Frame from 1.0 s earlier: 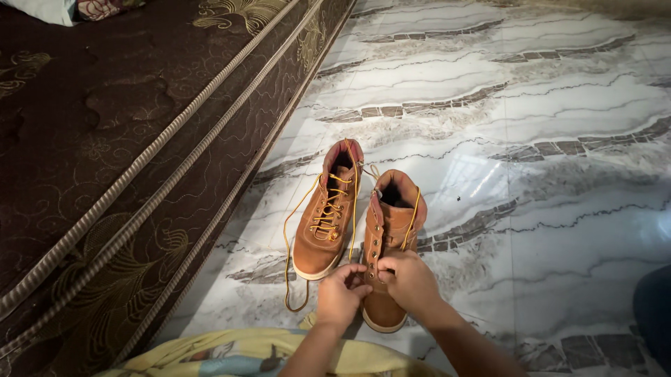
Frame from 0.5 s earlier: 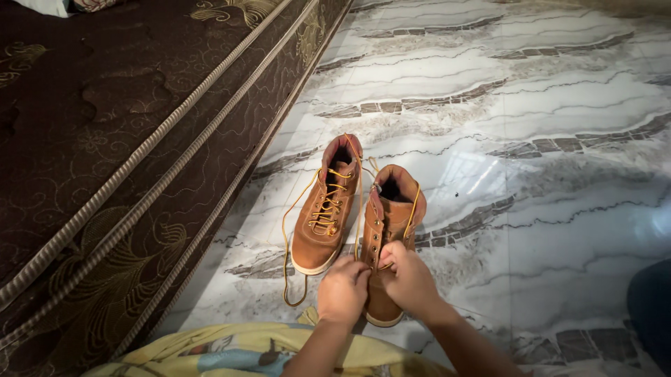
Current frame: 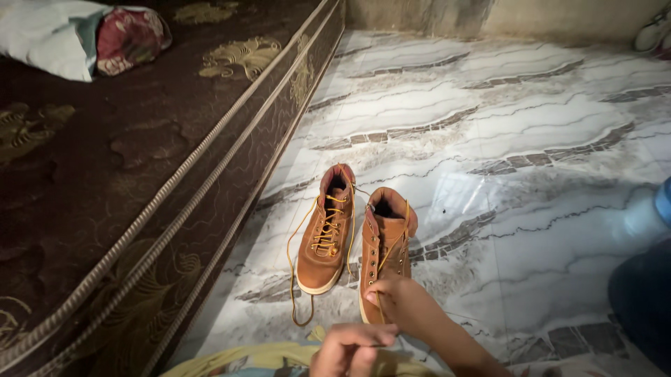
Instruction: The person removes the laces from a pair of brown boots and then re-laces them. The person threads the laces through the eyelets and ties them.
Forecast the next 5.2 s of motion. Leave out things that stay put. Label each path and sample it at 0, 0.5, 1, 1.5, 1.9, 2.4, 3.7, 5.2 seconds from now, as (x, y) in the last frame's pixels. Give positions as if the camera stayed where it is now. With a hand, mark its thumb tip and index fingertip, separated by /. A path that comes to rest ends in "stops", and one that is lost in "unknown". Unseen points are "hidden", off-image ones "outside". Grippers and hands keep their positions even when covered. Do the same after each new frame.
yellow-brown bootlace: (379, 283) (370, 293) (361, 264) (305, 271) (314, 224) (331, 262) (364, 134) (365, 266)
left hand: (364, 344)/(363, 339) (363, 335)/(366, 319) (292, 278)/(291, 275) (182, 244)/(185, 250) (199, 99)/(232, 135) (273, 129)/(298, 144) (279, 84)/(291, 73) (355, 262)/(357, 250)
right hand: (370, 297)/(369, 296) (359, 337)/(352, 345) (428, 246)/(419, 248) (417, 255)/(409, 250) (376, 239)/(383, 223) (372, 233)/(373, 232) (368, 109)/(356, 84) (387, 293)/(385, 284)

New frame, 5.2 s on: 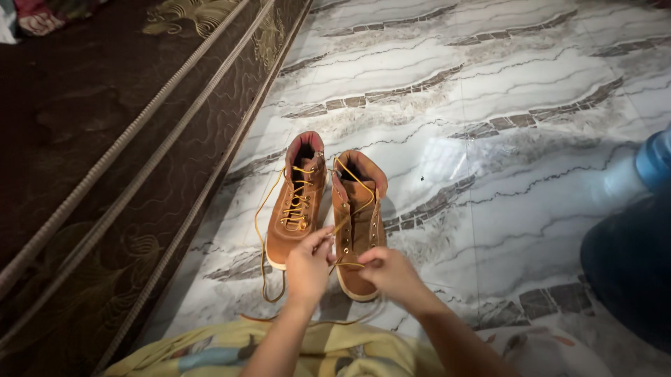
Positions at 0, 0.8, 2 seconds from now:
yellow-brown bootlace: (341, 246) (365, 249) (374, 245)
left hand: (329, 242)/(332, 229) (355, 252)/(355, 247) (357, 251)/(365, 244)
right hand: (364, 273)/(362, 263) (373, 241)/(385, 239) (378, 240)/(376, 237)

